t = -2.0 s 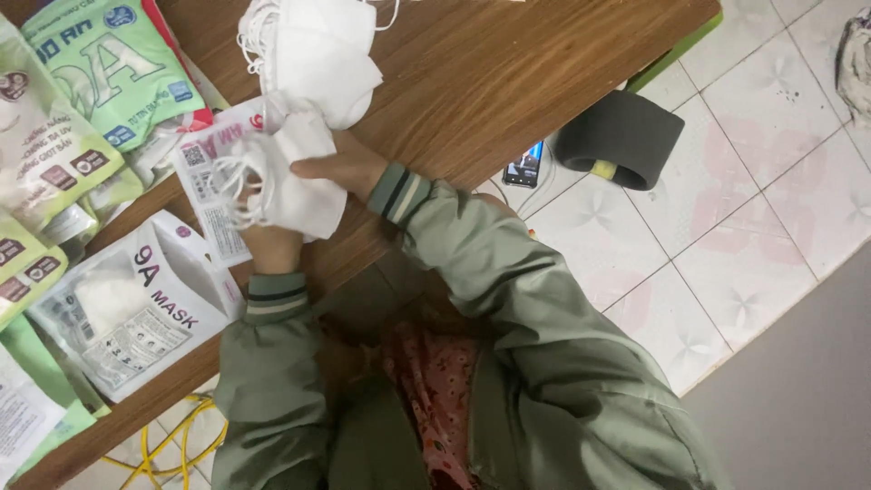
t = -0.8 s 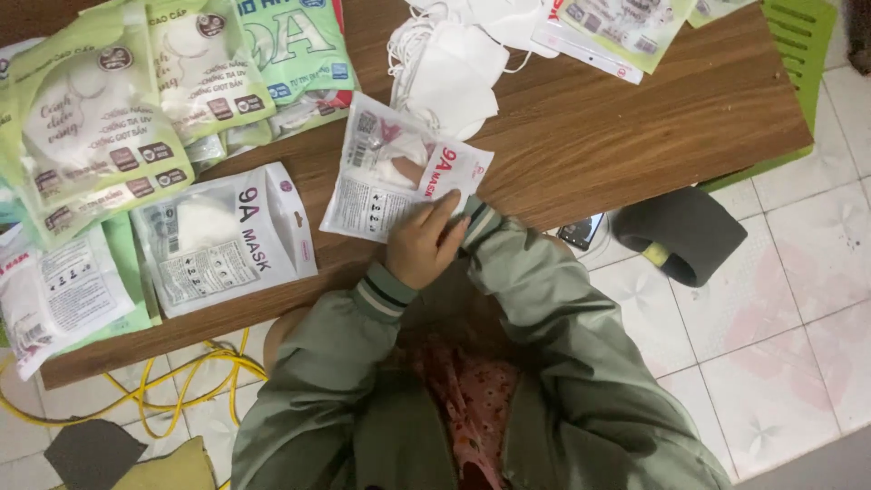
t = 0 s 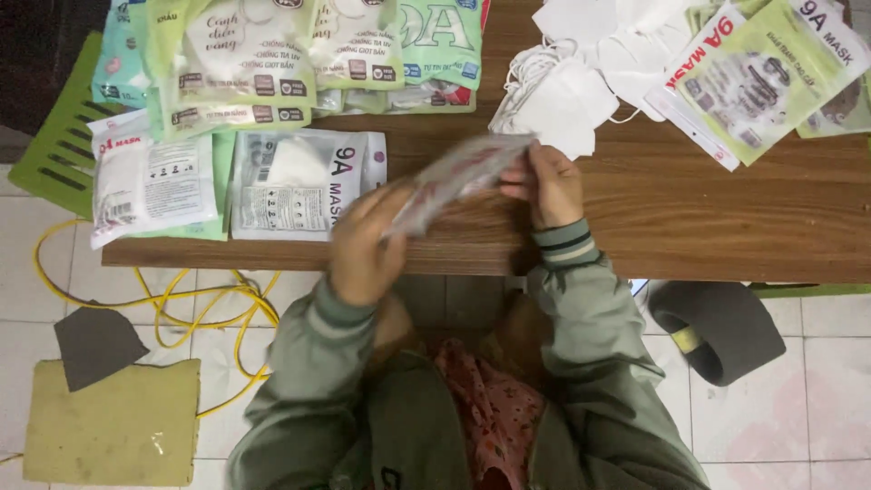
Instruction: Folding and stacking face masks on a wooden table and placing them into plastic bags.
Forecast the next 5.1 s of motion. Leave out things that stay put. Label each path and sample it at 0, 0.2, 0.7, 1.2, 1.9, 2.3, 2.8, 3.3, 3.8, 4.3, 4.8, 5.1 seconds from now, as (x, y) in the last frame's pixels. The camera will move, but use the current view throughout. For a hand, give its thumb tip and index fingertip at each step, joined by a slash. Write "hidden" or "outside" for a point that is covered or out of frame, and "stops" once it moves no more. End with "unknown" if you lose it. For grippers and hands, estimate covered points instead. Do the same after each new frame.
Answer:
plastic bag with red 9A MASK lettering: (460, 177) (330, 201) (295, 176) (308, 183) stops
small folded white masks: hidden hidden hidden hidden (530, 139) (537, 141) (519, 148) (485, 178) (487, 175) (480, 171) stops
left hand: (405, 217)/(419, 187) (323, 245)/(342, 210) (301, 220)/(302, 177) (508, 207)/(520, 170) (493, 172)/(497, 155) (493, 173)/(497, 159) (485, 173)/(488, 159) (474, 154)/(479, 144) (471, 151)/(475, 149) (462, 146)/(464, 156) (458, 144)/(461, 152) (457, 143)/(461, 150)
right hand: (535, 143)/(525, 159) (531, 145)/(519, 157) (497, 168)/(496, 164) (528, 145)/(589, 109) (535, 167)/(565, 131) (521, 173)/(566, 117) (544, 154)/(554, 140) (501, 175)/(500, 160) (523, 159)/(563, 120) (550, 164)/(575, 130) (543, 155)/(569, 125) (542, 160)/(563, 137)

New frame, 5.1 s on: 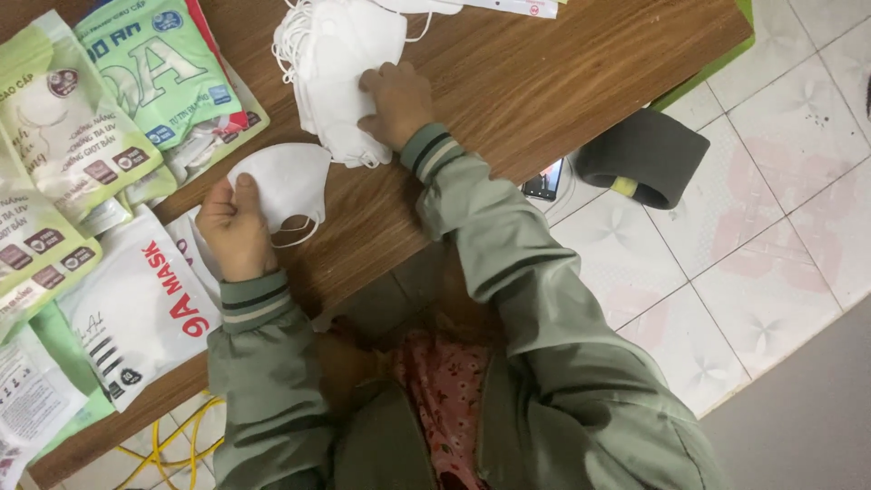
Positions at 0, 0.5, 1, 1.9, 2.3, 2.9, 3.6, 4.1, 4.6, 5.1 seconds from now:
small folded white masks: (282, 184) (294, 182) (291, 179) (291, 175) (290, 180) (262, 170) (256, 173) (282, 179) (295, 182) (243, 164)
small white mask: hidden (344, 125) (342, 127) (327, 181) (323, 183) hidden hidden hidden hidden hidden
small white mask: hidden hidden hidden hidden hidden (354, 121) (348, 129) (321, 175) (322, 181) hidden
left hand: (243, 174)/(254, 177) (250, 177)/(258, 180) (247, 178)/(255, 175) (254, 171)/(260, 162) (255, 168)/(266, 161) (231, 174)/(238, 162) (227, 175)/(229, 162) (244, 169)/(250, 158) (259, 171)/(263, 161) (206, 174)/(198, 157)
right hand: (360, 122)/(363, 88) (363, 121)/(367, 84) (351, 95)/(349, 97) (321, 140)/(316, 128) (318, 142)/(313, 135) (360, 107)/(364, 76) (369, 96)/(369, 93) (325, 148)/(323, 136) (320, 156)/(321, 143) (370, 128)/(383, 52)

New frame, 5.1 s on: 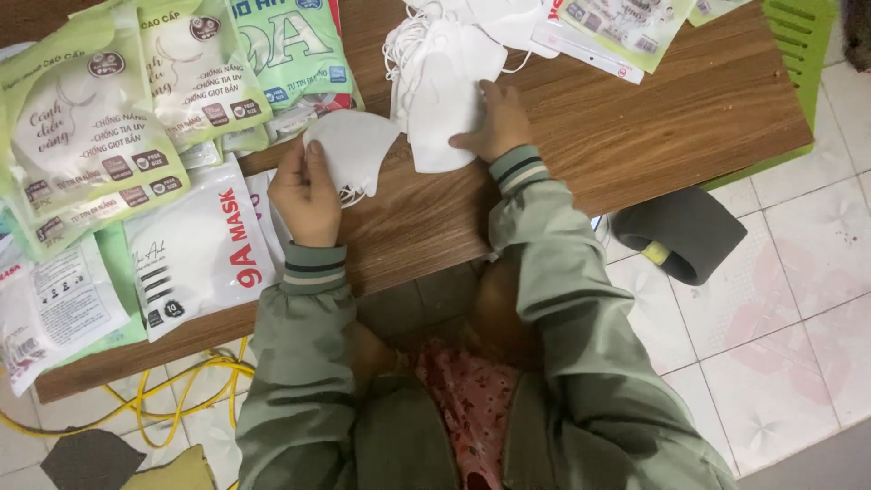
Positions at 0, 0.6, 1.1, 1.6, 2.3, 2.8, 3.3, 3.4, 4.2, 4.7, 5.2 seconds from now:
pile of white masks: (444, 88) (444, 88) (444, 88) (444, 88) (444, 88) (444, 88) (444, 88) (399, 65) (452, 159) (456, 161) (433, 171)
small folded white masks: (354, 147) (346, 145) (347, 142) (347, 143) (568, 97) (610, 102) stops
left hand: (314, 148)/(308, 131) (311, 146)/(310, 130) (315, 144)/(314, 131) (306, 142)/(308, 127) (341, 149)/(344, 138) (343, 152)/(346, 140) (347, 151)/(352, 141) stops
right hand: (452, 144)/(481, 81) (452, 71)/(460, 60) (468, 71)/(479, 60) (401, 97)/(402, 79) (596, 68)/(629, 33) (404, 125)/(439, 58) (426, 62)/(477, 33) (411, 72)/(484, 24) (466, 113)/(469, 100) (480, 145)/(494, 77) (467, 115)/(471, 104)

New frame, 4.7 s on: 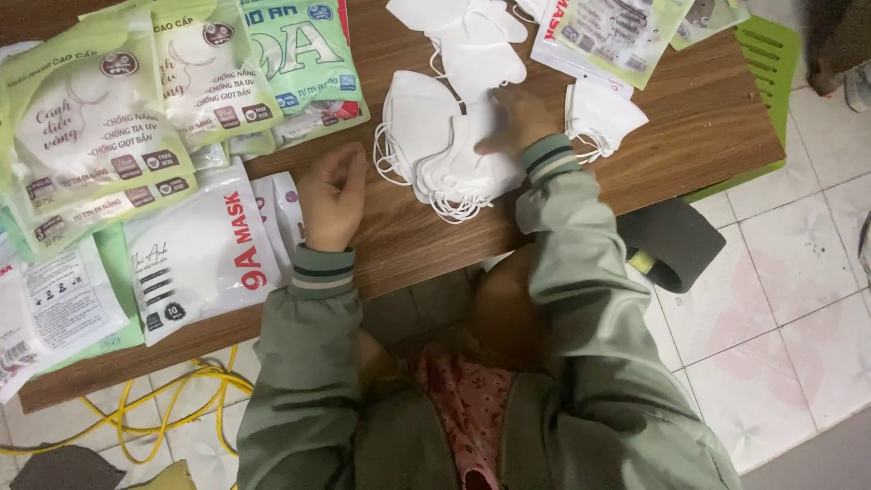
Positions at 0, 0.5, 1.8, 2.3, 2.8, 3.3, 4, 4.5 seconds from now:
stack of large white masks: hidden (468, 144) (368, 167) (365, 163) (383, 195) (391, 203) (392, 201) (380, 171)
large white mask: hidden hidden hidden (450, 160) (403, 195) (398, 202) (396, 201) hidden
left hand: (360, 157)/(360, 145) (360, 159)/(359, 145) (336, 154)/(342, 153) (333, 152)/(338, 148) (365, 163)/(369, 161) (374, 169)/(381, 167) (377, 176)/(386, 170) (328, 154)/(337, 150)
right hand: (478, 153)/(491, 90) (469, 123)/(473, 113) (471, 149)/(478, 111) (468, 125)/(470, 117) (404, 163)/(402, 150) (397, 168)/(396, 156) (398, 173)/(400, 162) (426, 121)/(428, 106)

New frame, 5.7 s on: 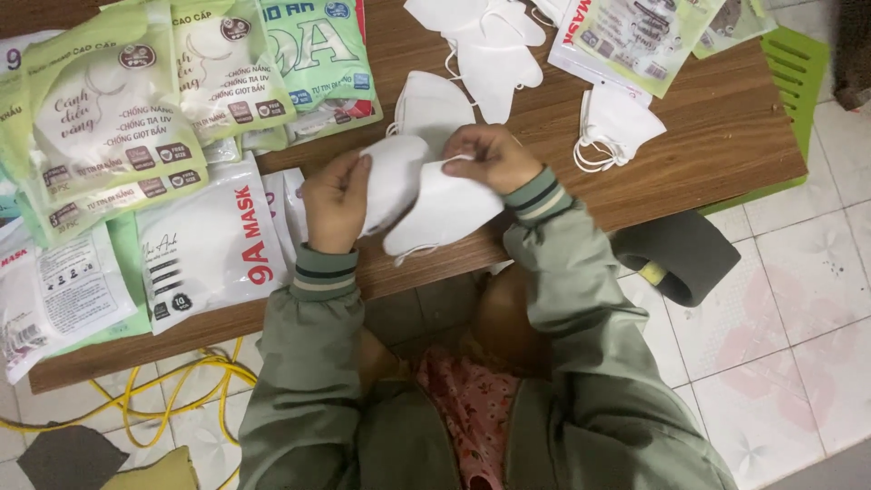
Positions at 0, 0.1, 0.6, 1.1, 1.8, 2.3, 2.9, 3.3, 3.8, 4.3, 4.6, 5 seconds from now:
stack of large white masks: (388, 177) (391, 184) (408, 205) (403, 203) (392, 176) (389, 175) (385, 182) (381, 182) (380, 153) (406, 201) (401, 197) (391, 195)
large white mask: (442, 208) (427, 202) (415, 205) (407, 203) hidden hidden hidden hidden hidden hidden hidden hidden
large white mask: hidden hidden hidden hidden hidden hidden hidden (468, 166) (453, 191) (408, 202) (402, 198) (393, 196)
left hand: (364, 154)/(368, 150) (374, 162)/(378, 159) (388, 170)/(395, 169) (383, 168)/(393, 164) (362, 155)/(365, 146) (359, 153)/(362, 145) (358, 162)/(351, 183) (355, 163)/(355, 180) (364, 154)/(355, 150) (395, 173)/(393, 162) (383, 172)/(374, 163) (382, 163)/(381, 150)
right hand: (443, 167)/(443, 156) (427, 167)/(427, 156) (410, 170)/(411, 160) (407, 170)/(408, 159) (474, 154)/(495, 121) (489, 129)/(487, 121) (505, 135)/(497, 130) (500, 123)/(496, 117) (471, 143)/(458, 134) (409, 168)/(405, 156) (406, 166)/(411, 145) (397, 177)/(390, 132)

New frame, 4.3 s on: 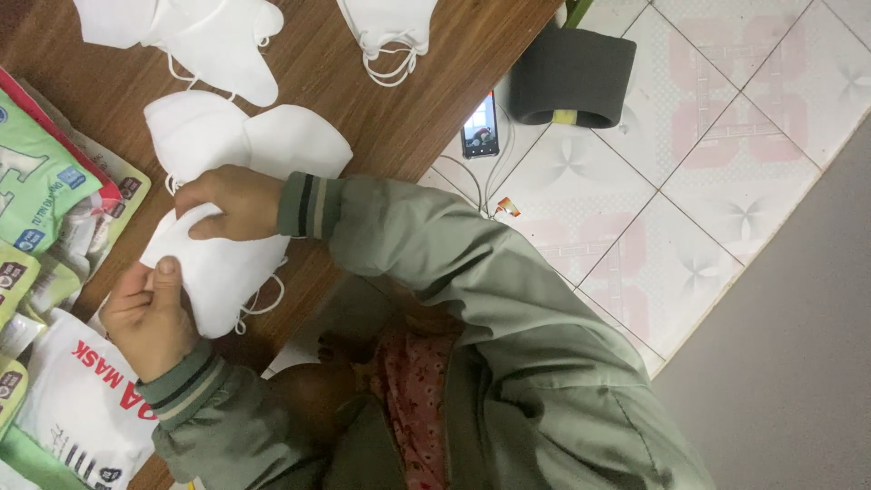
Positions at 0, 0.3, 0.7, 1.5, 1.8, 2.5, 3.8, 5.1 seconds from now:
stack of large white masks: (218, 265) (210, 265) (203, 268) (177, 252) (181, 256) (159, 257) (192, 252) (196, 255)
left hand: (169, 258)/(167, 244) (164, 261)/(155, 254) (150, 257)/(145, 239) (144, 256)/(139, 243) (148, 256)/(143, 245) (133, 262)/(125, 245) (136, 255)/(145, 256) (148, 257)/(143, 262)
right hand: (193, 233)/(181, 222) (185, 236)/(172, 213) (202, 242)/(145, 212) (277, 167)/(244, 94) (282, 170)/(254, 102) (196, 149)/(193, 146) (292, 161)/(279, 111) (242, 95)/(239, 100)

